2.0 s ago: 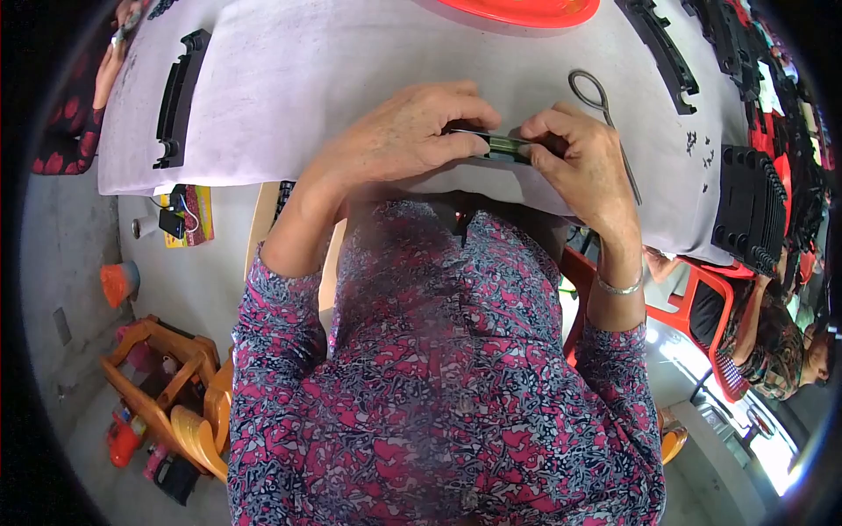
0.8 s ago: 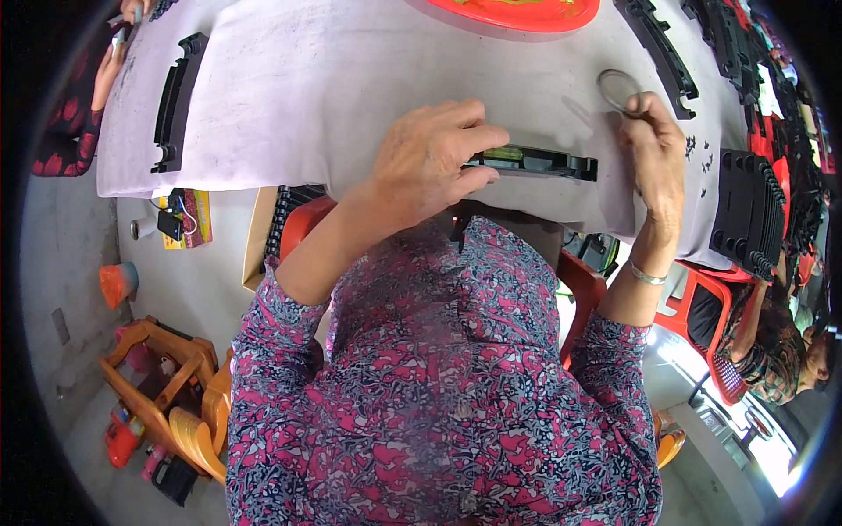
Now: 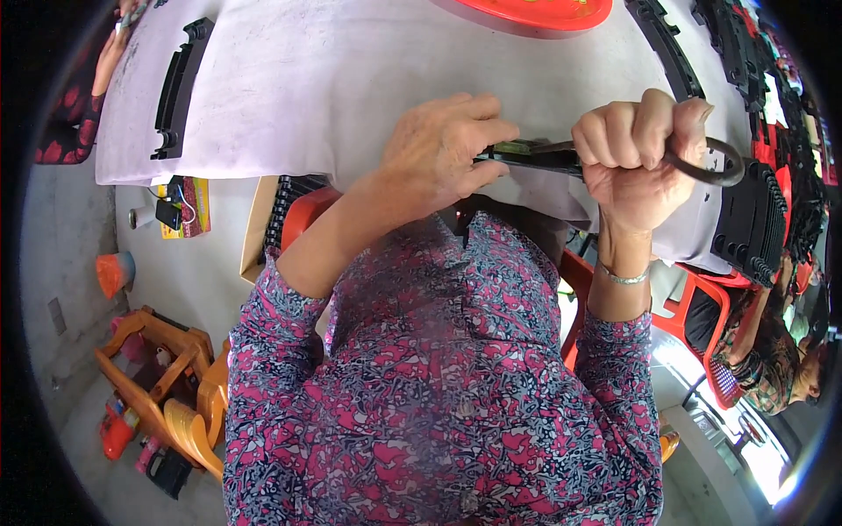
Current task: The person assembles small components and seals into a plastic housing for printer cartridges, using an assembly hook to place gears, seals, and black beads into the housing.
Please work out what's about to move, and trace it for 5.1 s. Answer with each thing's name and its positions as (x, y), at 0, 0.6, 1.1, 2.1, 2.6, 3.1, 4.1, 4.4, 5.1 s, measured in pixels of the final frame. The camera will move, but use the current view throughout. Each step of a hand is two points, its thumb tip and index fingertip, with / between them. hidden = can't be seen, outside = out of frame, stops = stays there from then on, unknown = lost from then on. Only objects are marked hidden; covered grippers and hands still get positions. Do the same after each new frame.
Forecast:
metal hook with loop handle: (631, 151) (607, 143) (619, 141) (632, 129) hidden hidden (638, 126) stops
small black seal strip: hidden hidden hidden hidden outside outside (525, 115) (549, 143) (514, 147)
left hand: (500, 169)/(510, 132) (502, 169)/(509, 132) (499, 166)/(513, 131) (399, 41)/(388, 95) (396, 39)/(388, 95) (418, 48)/(398, 94) (512, 127)/(518, 117) (490, 158)/(498, 109) (486, 166)/(496, 128)
right hand: (702, 108)/(656, 148) (672, 104)/(630, 142) (689, 102)/(637, 142) (627, 77)/(640, 76) outside outside (546, 113)/(547, 107) (572, 139)/(576, 139) (541, 143)/(546, 145)

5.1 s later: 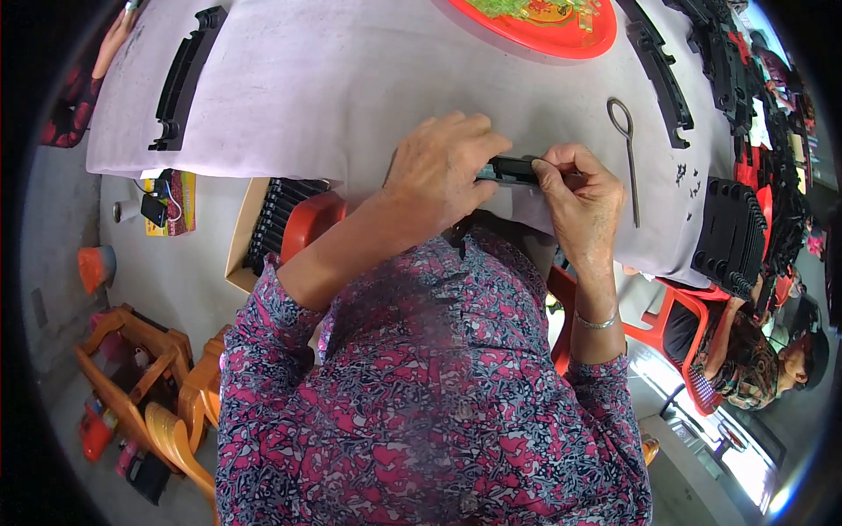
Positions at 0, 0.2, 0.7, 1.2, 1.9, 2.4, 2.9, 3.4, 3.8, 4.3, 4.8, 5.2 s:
black plastic cartridge housing: (503, 172) (501, 174) (511, 174) (517, 173) (507, 169) (507, 171) (502, 171) (503, 168) (515, 175) (539, 172) (524, 169) (522, 168)
metal hook with loop handle: (630, 151) (630, 151) (630, 151) (630, 151) (630, 151) (630, 151) (630, 151) (630, 151) (630, 151) (620, 134) (616, 148) (657, 159)
left hand: (487, 183)/(500, 147) (489, 186)/(500, 147) (484, 201)/(504, 170) (472, 191)/(498, 175) (470, 192)/(500, 173) (469, 192)/(491, 178) (463, 193)/(488, 180) (462, 187)/(488, 174) (475, 192)/(496, 169) (512, 186)/(526, 165) (506, 185)/(522, 174) (498, 185)/(522, 173)
right hand: (540, 163)/(545, 166) (540, 169)/(547, 172) (543, 171)/(549, 172) (540, 172)/(548, 170) (514, 198)/(514, 181) (514, 200)/(511, 181) (513, 204)/(508, 185) (515, 197)/(509, 180) (583, 151)/(586, 142) (607, 118)/(622, 111) (610, 125)/(610, 114) (706, 132)/(679, 132)

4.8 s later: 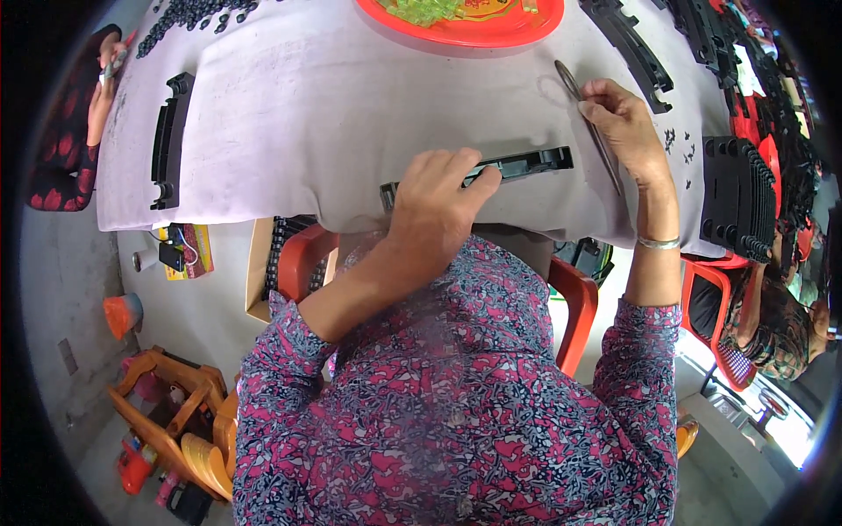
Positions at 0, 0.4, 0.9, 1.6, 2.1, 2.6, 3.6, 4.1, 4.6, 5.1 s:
metal hook with loop handle: (593, 128) (624, 129) (593, 126) (577, 152) (587, 138) (587, 138) (586, 140) (589, 142) (583, 136) (644, 150)
left hand: (478, 189)/(490, 175) (471, 191)/(491, 174) (474, 193)/(491, 173) (479, 196)/(493, 176) (472, 196)/(493, 177) (473, 195)/(491, 178) (477, 198)/(491, 178) (478, 202)/(491, 181) (471, 198)/(488, 177) (476, 183)/(494, 152)
right hand: (582, 105)/(582, 93) (674, 86)/(642, 94) (658, 96)/(596, 137) (608, 91)/(581, 161) (623, 91)/(597, 145) unknown

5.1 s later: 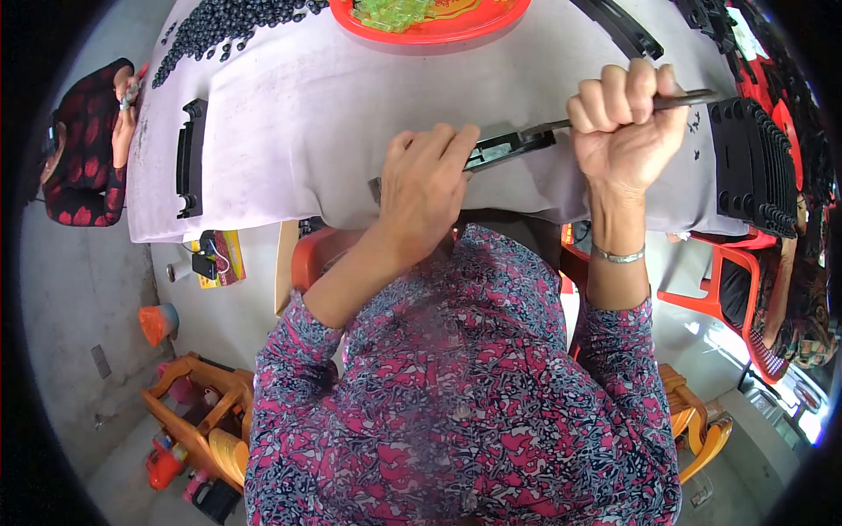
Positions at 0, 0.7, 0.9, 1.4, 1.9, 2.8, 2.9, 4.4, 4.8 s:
black plastic cartridge housing: (471, 158) (457, 153) (460, 163) (441, 165) stops
metal hook with loop handle: (618, 113) (649, 118) (635, 122) (578, 122) (566, 127) (557, 130) (558, 133) (562, 129) (576, 129)
left hand: (465, 173)/(475, 140) (450, 184)/(435, 119) (458, 200)/(449, 149) (426, 181)/(439, 145) (450, 187)/(455, 170) (442, 193)/(455, 175) (441, 192)/(454, 173) (415, 187)/(406, 157) (418, 183)/(409, 154)
right hand: (670, 70)/(642, 115) (697, 77)/(672, 122) (687, 77)/(661, 123) (610, 68)/(585, 121) (585, 69)/(568, 125) (574, 67)/(561, 128) (573, 71)/(562, 131) (539, 100)/(546, 84) (472, 190)/(483, 157)

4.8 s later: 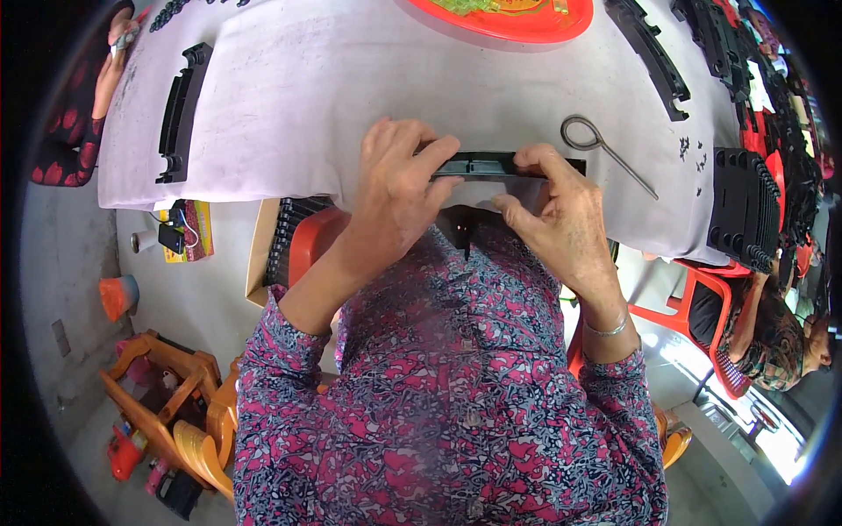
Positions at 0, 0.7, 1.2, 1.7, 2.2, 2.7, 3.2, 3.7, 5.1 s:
black plastic cartridge housing: (479, 166) (473, 167) (482, 167) (483, 170) (270, 99) (191, 111) stops
left hand: (452, 178)/(452, 146) (458, 180)/(457, 147) (444, 178)/(451, 143) (441, 181)/(446, 153) (283, 132)/(255, 125) (209, 128)/(184, 132) (250, 129)/(208, 113) (374, 127)/(362, 130) (384, 133)/(378, 113)
right hand: (509, 196)/(527, 165) (504, 191)/(514, 163) (463, 186)/(464, 174) (458, 184)/(463, 176) (550, 168)/(554, 167) (533, 165)/(536, 162) (525, 166)/(530, 163) (519, 165)/(525, 160) unknown

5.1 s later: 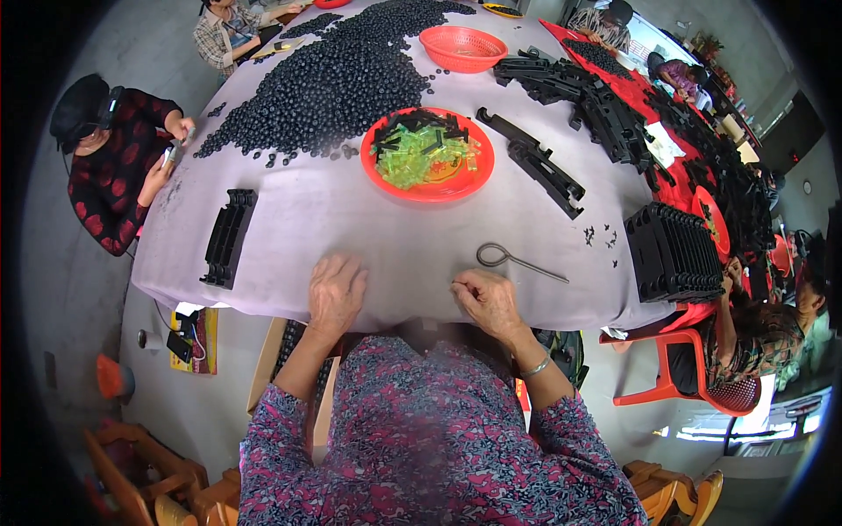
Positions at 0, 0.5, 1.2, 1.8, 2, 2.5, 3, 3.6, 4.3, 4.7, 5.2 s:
black plastic cartridge housing: (546, 181) (546, 181) (546, 181) (546, 181) (546, 181) (543, 177) (542, 176) (500, 196) (417, 236) (420, 230) (411, 241)
left hand: (362, 274)/(357, 261) (358, 275)/(355, 264) (358, 275)/(355, 269) (358, 276)/(356, 270) (359, 275)/(356, 269) (356, 274)/(355, 269) (357, 275)/(356, 269) (358, 274)/(356, 269) (376, 245)/(341, 207) (395, 228)/(370, 190) (378, 236)/(360, 205)

